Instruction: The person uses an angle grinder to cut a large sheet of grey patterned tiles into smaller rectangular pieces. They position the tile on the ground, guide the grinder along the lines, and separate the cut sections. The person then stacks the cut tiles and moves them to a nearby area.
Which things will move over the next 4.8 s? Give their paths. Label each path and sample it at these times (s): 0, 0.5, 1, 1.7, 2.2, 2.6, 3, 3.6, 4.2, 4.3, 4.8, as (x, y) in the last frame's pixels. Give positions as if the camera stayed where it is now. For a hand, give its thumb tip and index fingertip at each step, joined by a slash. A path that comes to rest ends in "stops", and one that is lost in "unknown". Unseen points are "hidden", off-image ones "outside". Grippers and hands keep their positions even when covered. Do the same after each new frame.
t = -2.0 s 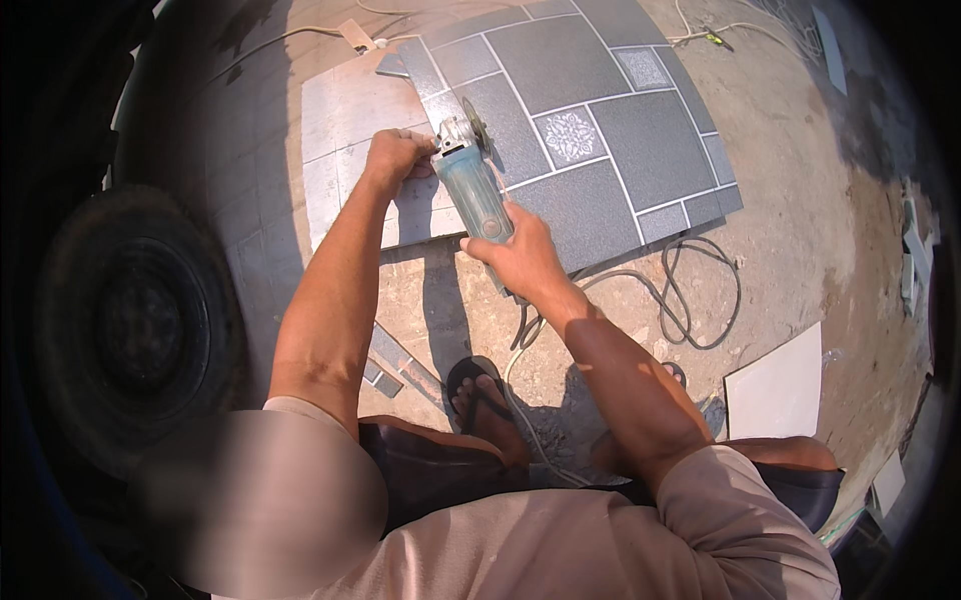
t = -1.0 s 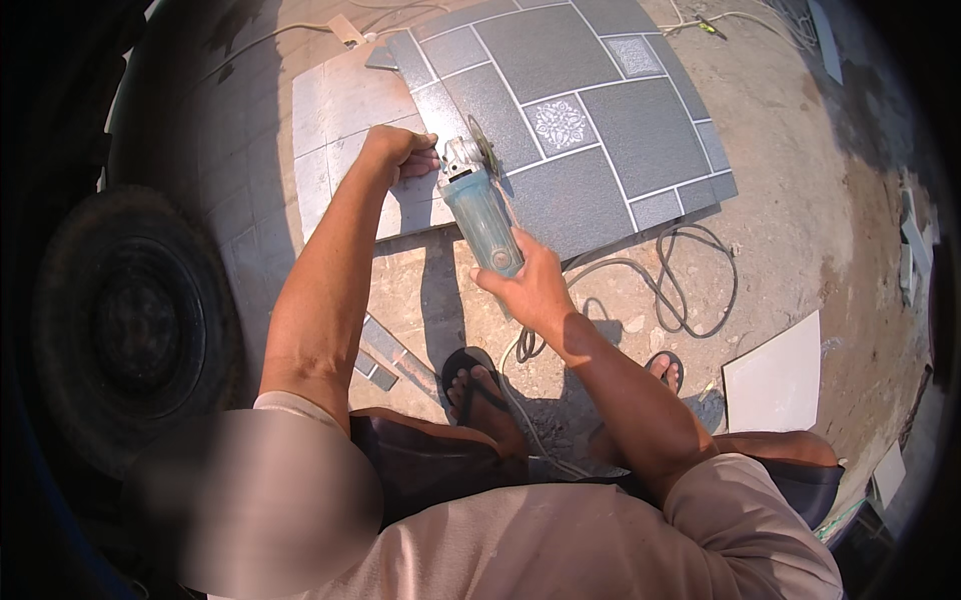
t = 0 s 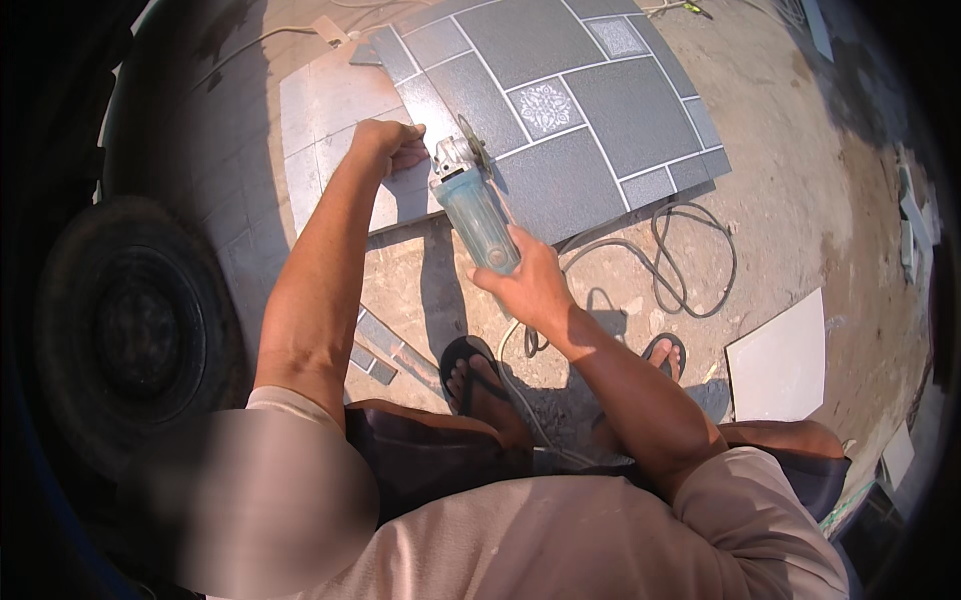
teal angle grinder: (471, 210) (473, 213) (489, 237) (507, 281) (518, 305) (516, 299) (497, 271) (479, 236) (483, 248) (485, 251) (490, 256)
large grey patterned tile: (551, 108) (550, 109) (551, 109) (554, 114) (554, 113) (553, 111) (547, 109) (589, 89) (548, 109) stops
left hand: (424, 129)/(420, 136) (424, 127)/(420, 136) (447, 221)/(454, 230) (460, 211)/(457, 219) (459, 209)/(456, 216) (458, 209)/(457, 217) (455, 211)/(457, 220) (445, 209)/(454, 217) (441, 218)/(455, 221) (442, 217)/(457, 220) (450, 209)/(455, 217)
right hand: (474, 273)/(503, 240) (480, 274)/(498, 245) (496, 298)/(514, 269) (513, 346)/(537, 317) (524, 367)/(549, 333) (520, 361)/(541, 328) (502, 329)/(523, 298) (482, 302)/(510, 274) (487, 310)/(508, 280) (489, 311)/(508, 280) (495, 318)/(516, 283)

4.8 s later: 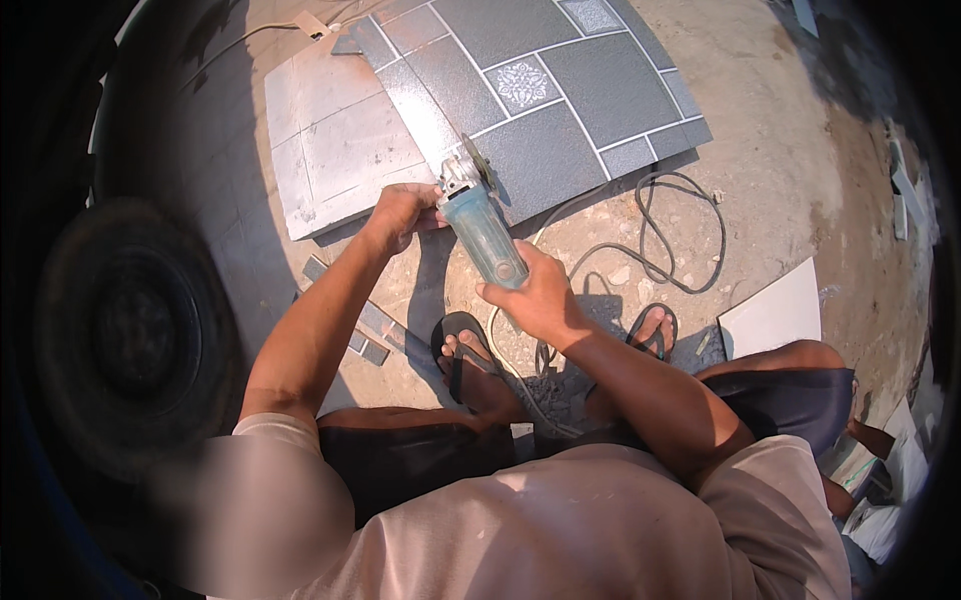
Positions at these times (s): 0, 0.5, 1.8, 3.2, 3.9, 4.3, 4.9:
teal angle grinder: (479, 228) (487, 241) (501, 260) (488, 230) (482, 220) (470, 202) (445, 162)
large grey patterned tile: (530, 87) (531, 88) (530, 84) (521, 76) (519, 74) (514, 70) (520, 66)
left hand: (440, 187)/(445, 194) (442, 187)/(445, 193) (444, 182)/(445, 190) (451, 188)/(456, 194) (449, 195)/(458, 198) (451, 199)/(456, 204) (458, 206)/(468, 199)
right hand: (486, 287)/(506, 254) (494, 300)/(515, 267) (505, 316)/(520, 287) (489, 287)/(512, 254) (482, 277)/(505, 242) (471, 257)/(488, 225) (450, 216)/(460, 193)

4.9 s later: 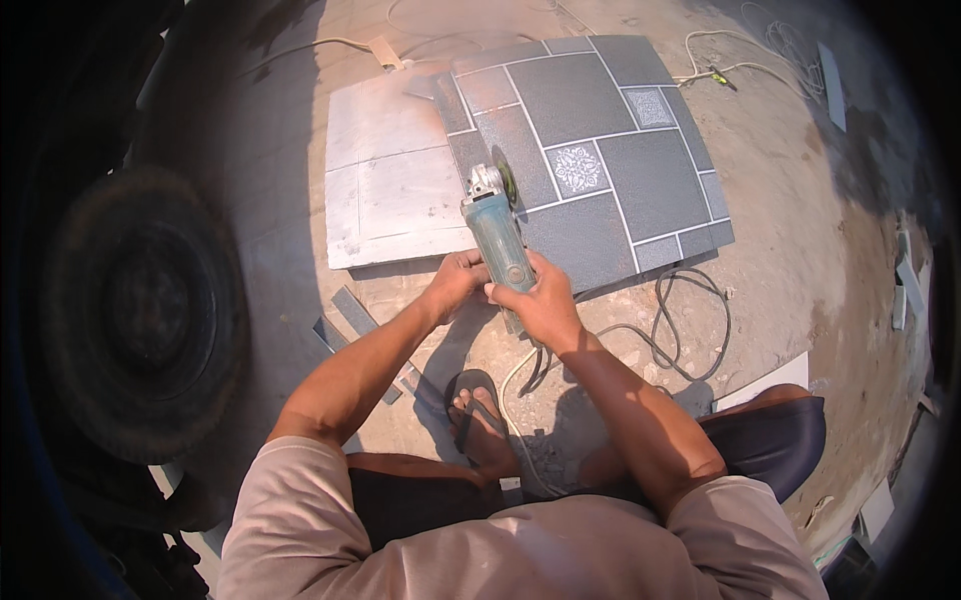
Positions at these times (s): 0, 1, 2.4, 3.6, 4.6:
teal angle grinder: (495, 234) (503, 258) (631, 212) (827, 302) (837, 342)
large grey patterned tile: (586, 162) (605, 175) (581, 179) (650, 152) (664, 120)
long narrow grey tile strip: hidden hidden (360, 336) (318, 297) (318, 297)
left hand: (495, 273)/(505, 268) (505, 291)/(514, 280) (401, 368)/(396, 366) (665, 153)/(676, 144) (729, 182)/(698, 139)
right hand: (493, 288)/(503, 266) (498, 314)/(516, 288) (608, 260)/(616, 255) (809, 323)/(808, 322) (818, 354)/(817, 350)

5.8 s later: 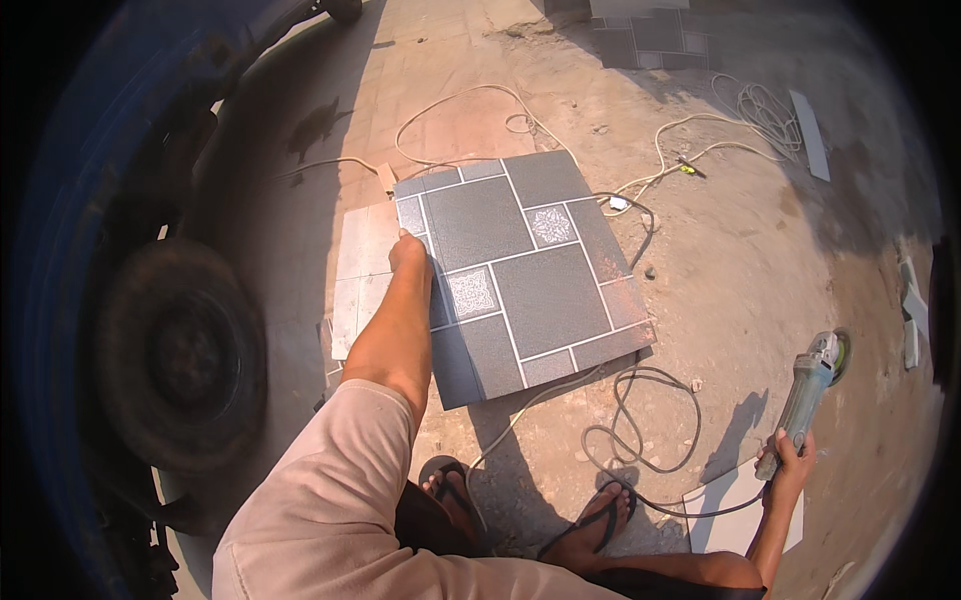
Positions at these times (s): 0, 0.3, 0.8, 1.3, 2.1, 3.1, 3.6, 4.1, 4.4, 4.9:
teal angle grinder: (803, 397) (785, 362) (628, 236) (436, 222) (427, 203) (430, 201) (431, 202) (431, 207) (429, 214) (432, 227)
left hand: (402, 228)/(413, 246) (430, 250)/(429, 259) (445, 281)/(434, 256) (453, 353)/(438, 274) stops
right hand: (784, 428)/(788, 427) (768, 410)/(775, 407) (627, 297)/(638, 285) (432, 264)/(450, 257) (418, 236)/(439, 230) (421, 233)/(441, 228) (420, 234)/(441, 229) (420, 240)/(439, 235) (420, 249)/(441, 245) (424, 261)/(446, 260)

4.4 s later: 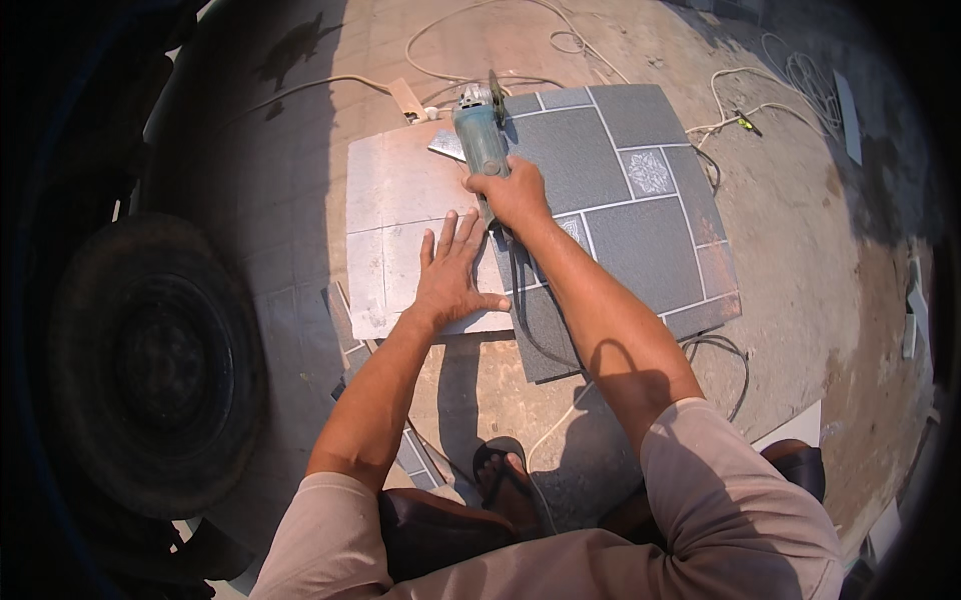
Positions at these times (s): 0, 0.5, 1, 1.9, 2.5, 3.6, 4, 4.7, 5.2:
teal angle grinder: (480, 139) (484, 156) (493, 179) (506, 223) (514, 254) (529, 310) (535, 331) (540, 367) (545, 394)
right hand: (471, 185)/(493, 180) (478, 201)/(500, 199) (487, 227)/(505, 223) (499, 278)/(519, 264) (506, 308)/(530, 289) (522, 366)/(541, 345) (526, 390)/(549, 369) (532, 423)/(551, 396) (538, 450)/(559, 419)

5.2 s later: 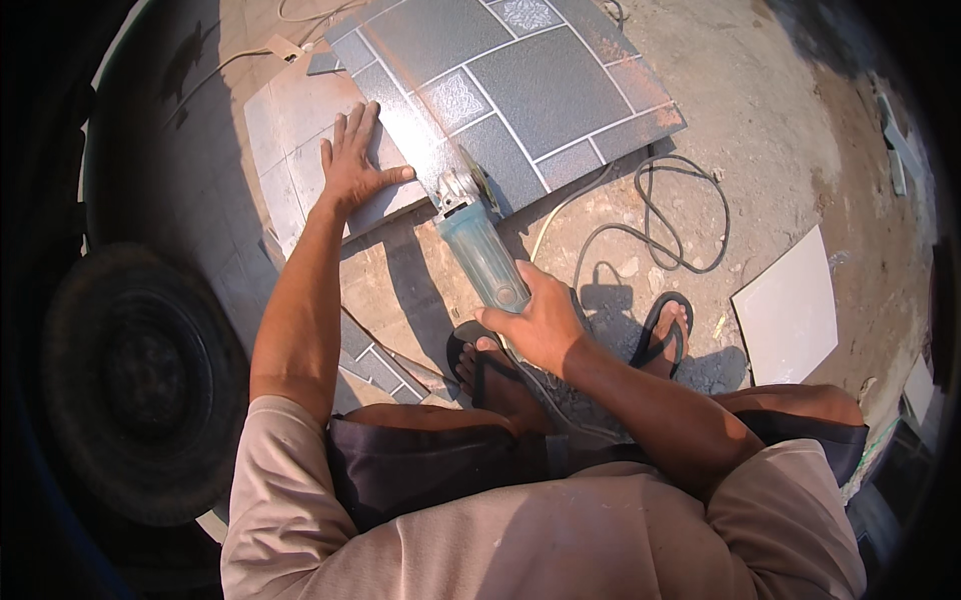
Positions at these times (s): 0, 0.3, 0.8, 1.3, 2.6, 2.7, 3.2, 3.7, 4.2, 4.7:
teal angle grinder: (479, 250) (493, 269) (531, 306) (372, 75) (344, 37) (346, 36) (342, 35) (347, 37) (348, 44) (353, 46)
left hand: (418, 188)/(372, 106) (419, 187)/(373, 104) (425, 189)/(378, 103) (429, 194)/(377, 113) (435, 196)/(380, 113) unknown
right hand: (488, 313)/(509, 278) (496, 330)/(528, 287) (536, 365)/(548, 316) (381, 128)/(401, 108) (344, 74)/(367, 64) (345, 74)/(368, 64) (341, 73)/(366, 61) (348, 72)/(371, 66) (351, 82)/(375, 73) (355, 83)/(376, 77)

